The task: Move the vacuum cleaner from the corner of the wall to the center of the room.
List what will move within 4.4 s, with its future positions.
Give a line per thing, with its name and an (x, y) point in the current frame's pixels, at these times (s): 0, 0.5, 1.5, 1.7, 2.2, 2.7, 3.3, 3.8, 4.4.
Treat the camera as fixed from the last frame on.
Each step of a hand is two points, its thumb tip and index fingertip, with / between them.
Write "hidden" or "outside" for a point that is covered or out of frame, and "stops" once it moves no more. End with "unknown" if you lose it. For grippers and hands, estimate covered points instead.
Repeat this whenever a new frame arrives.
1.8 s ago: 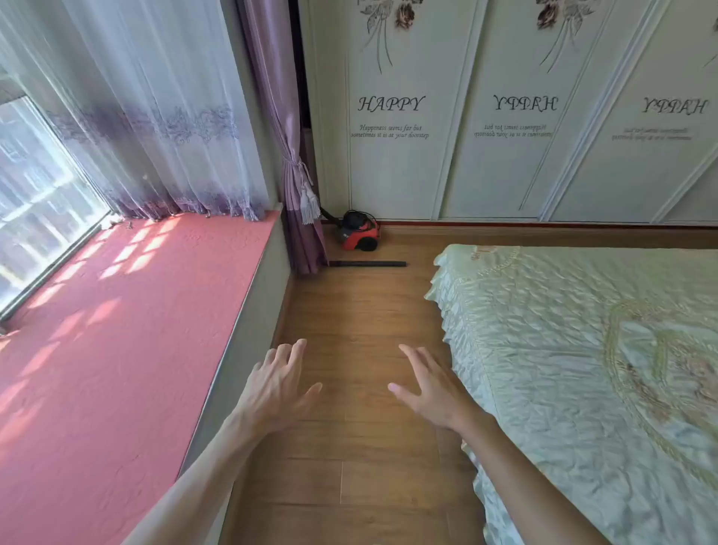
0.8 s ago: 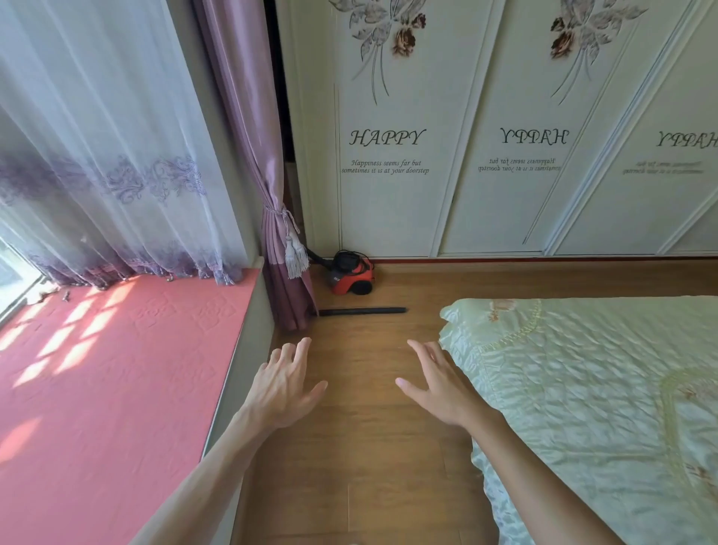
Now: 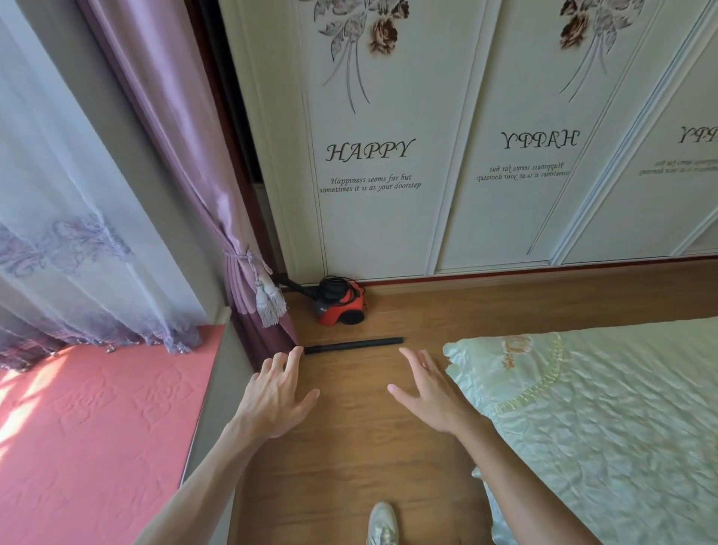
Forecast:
left hand: (319, 388)/(299, 344) (344, 305)/(325, 276) (348, 212)/(335, 196) (347, 205)/(334, 190) (349, 192)/(328, 185) (345, 211)/(321, 212) (333, 226)/(312, 231) (335, 248)/(317, 258) (343, 310)/(336, 323)
right hand: (389, 382)/(401, 344) (399, 298)/(406, 274) (378, 210)/(384, 199) (378, 203)/(381, 192) (374, 181)/(367, 174) (359, 197)/(346, 194) (344, 209)/(332, 207) (333, 227)/(323, 227) (336, 288)/(329, 277)

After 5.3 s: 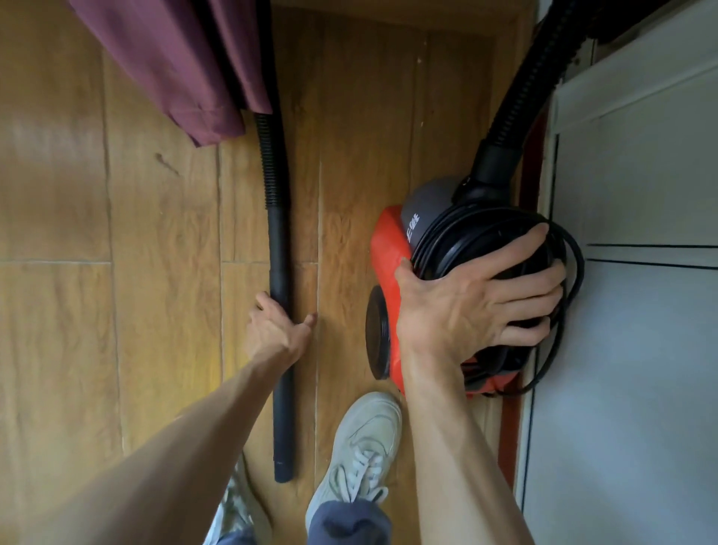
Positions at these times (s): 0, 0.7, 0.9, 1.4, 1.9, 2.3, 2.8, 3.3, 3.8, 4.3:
red and black vacuum cleaner with hose: (454, 292) (459, 298) (462, 303) (460, 391) outside hidden hidden hidden hidden hidden
left hand: (314, 314)/(273, 306) (286, 347)/(263, 339) (287, 359)/(259, 349) (247, 487)/(212, 478) unknown
right hand: (403, 257)/(539, 237) (465, 287)/(543, 258) (474, 290)/(537, 258) (475, 375)/(524, 332) unknown

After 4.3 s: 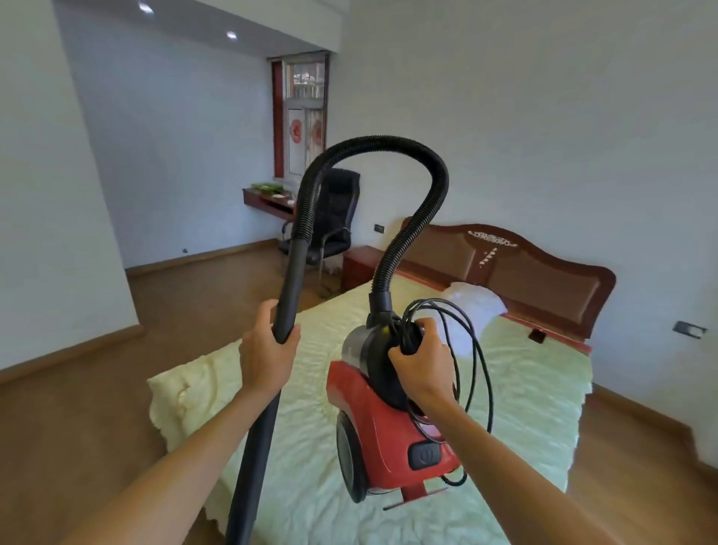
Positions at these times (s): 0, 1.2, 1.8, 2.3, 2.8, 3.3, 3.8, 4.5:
red and black vacuum cleaner with hose: (390, 405) (140, 310) (95, 296) (74, 273) (85, 249) (89, 229) (85, 218) (134, 211)
left hand: (301, 324)/(284, 306) (48, 291)/(18, 280) (5, 275)/outside outside (21, 232)/outside (36, 212)/(17, 205) (50, 202)/(39, 196) (113, 195)/(108, 189)
right hand: (395, 348)/(409, 330) (127, 275)/(138, 256) (82, 268)/(91, 252) (67, 247)/(77, 234) (80, 227)/(89, 217) (84, 210)/(93, 202) (88, 202)/(97, 195) (140, 198)/(149, 191)

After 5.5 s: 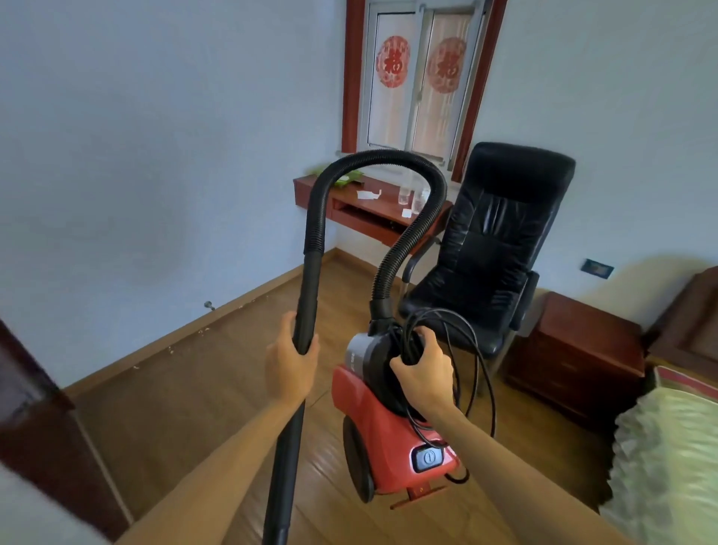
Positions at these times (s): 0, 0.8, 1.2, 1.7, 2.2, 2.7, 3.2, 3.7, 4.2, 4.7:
red and black vacuum cleaner with hose: (394, 412) (402, 303) (385, 284) (357, 288) (354, 312) (351, 353) (347, 368) (347, 375) (350, 377) (350, 381)
left hand: (320, 333)/(304, 315) (351, 264)/(342, 257) (339, 263)/(326, 256) (313, 276)/(303, 272) (316, 313)/(307, 310) (323, 359)/(312, 361) (319, 383)/(308, 386) (317, 394)/(306, 398) (314, 406)/(303, 411) (316, 393)/(305, 396)
right hand: (396, 357)/(414, 325) (398, 266)/(408, 249) (379, 255)/(383, 242) (351, 263)/(352, 252) (345, 295)/(345, 285) (343, 338)/(342, 328) (340, 352)/(339, 344) (339, 360)/(339, 350) stops

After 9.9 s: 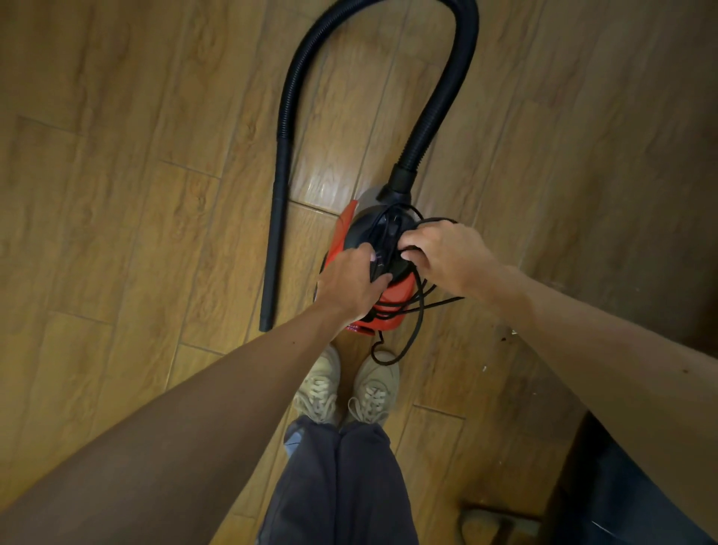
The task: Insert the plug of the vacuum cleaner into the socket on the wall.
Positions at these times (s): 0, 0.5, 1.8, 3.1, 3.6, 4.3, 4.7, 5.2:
black power plug with cord: (421, 242) (444, 219) hidden hidden hidden hidden hidden outside
left hand: (389, 268)/(373, 255) (396, 278)/(407, 284) unknown
right hand: (405, 247)/(404, 244) (441, 225)/(447, 218) unknown

